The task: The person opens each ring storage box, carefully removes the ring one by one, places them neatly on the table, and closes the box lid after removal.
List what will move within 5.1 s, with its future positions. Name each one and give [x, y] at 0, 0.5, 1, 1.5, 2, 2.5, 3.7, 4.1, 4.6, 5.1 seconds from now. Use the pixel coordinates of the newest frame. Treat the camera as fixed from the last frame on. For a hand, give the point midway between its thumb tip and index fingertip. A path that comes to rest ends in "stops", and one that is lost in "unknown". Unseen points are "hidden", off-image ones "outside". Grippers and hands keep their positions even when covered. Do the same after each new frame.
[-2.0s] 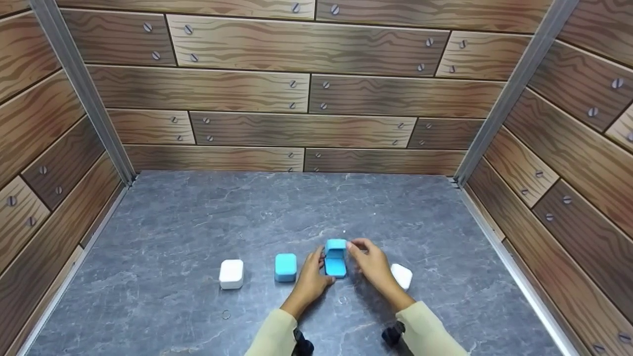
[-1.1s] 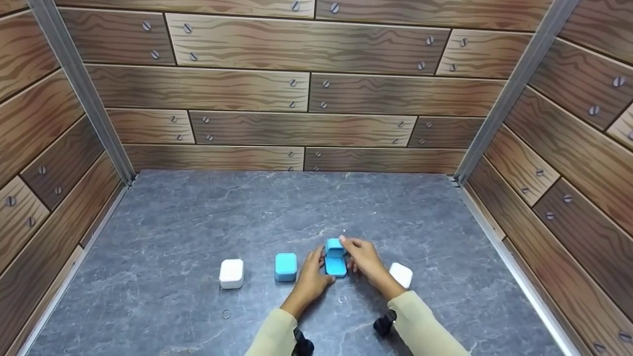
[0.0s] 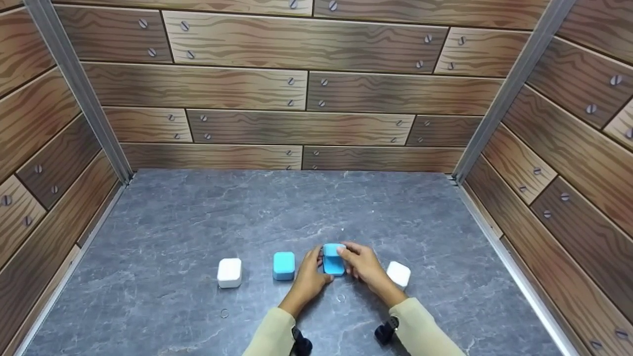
left hand: [336, 263] [338, 264] [338, 265] [342, 263] [348, 257] [371, 257] [398, 271] [401, 275] [399, 275] [392, 268]
right hand: [347, 248] [347, 258] [348, 258] [347, 259] [352, 251] [380, 247] [413, 273] [410, 277] [410, 275] [404, 266]

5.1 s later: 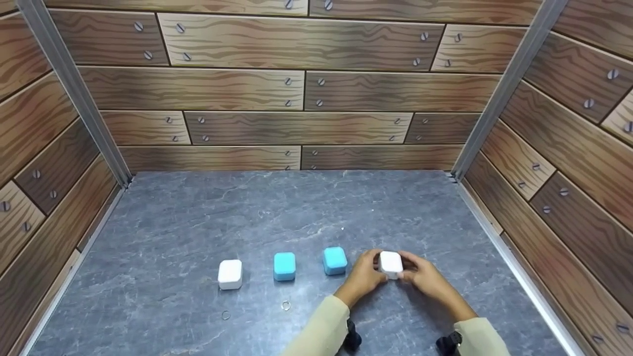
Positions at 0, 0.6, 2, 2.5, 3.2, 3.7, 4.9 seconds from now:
white ring box: [391, 264] [383, 256] [382, 254] stops
left hand: [393, 267] [385, 259] stops
right hand: [404, 264] [397, 256] [394, 253] [393, 245] [397, 244] [402, 252] [390, 259]

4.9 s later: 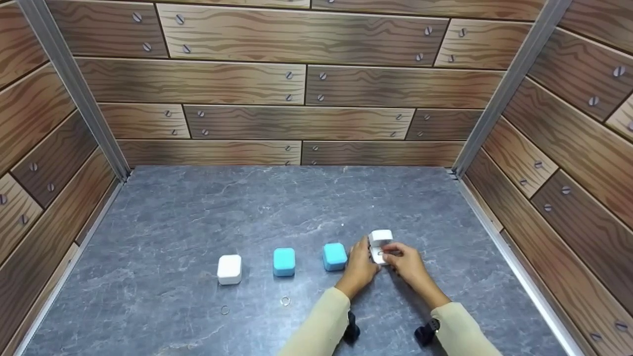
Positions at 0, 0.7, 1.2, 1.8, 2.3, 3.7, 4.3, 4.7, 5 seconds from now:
thin metal ring: [381, 254] [379, 253] [380, 253] [381, 253] [381, 253] [385, 270] [390, 287] stops
right hand: [390, 255] [390, 256] [390, 254] [390, 254] [390, 254] [395, 273] [397, 285] [398, 280] [400, 271]

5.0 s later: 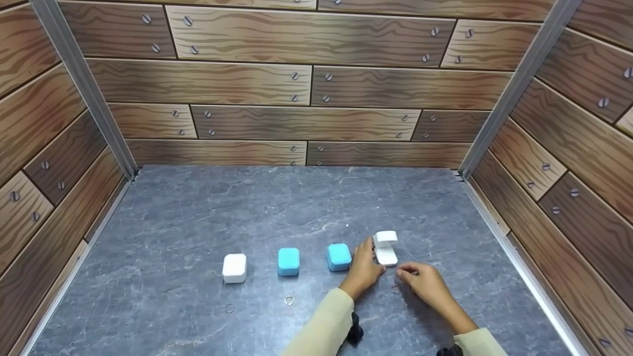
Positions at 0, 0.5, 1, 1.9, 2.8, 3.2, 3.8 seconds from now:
right hand: [404, 272] [411, 246] [405, 235] [396, 240] [397, 244] [398, 250] [399, 252]

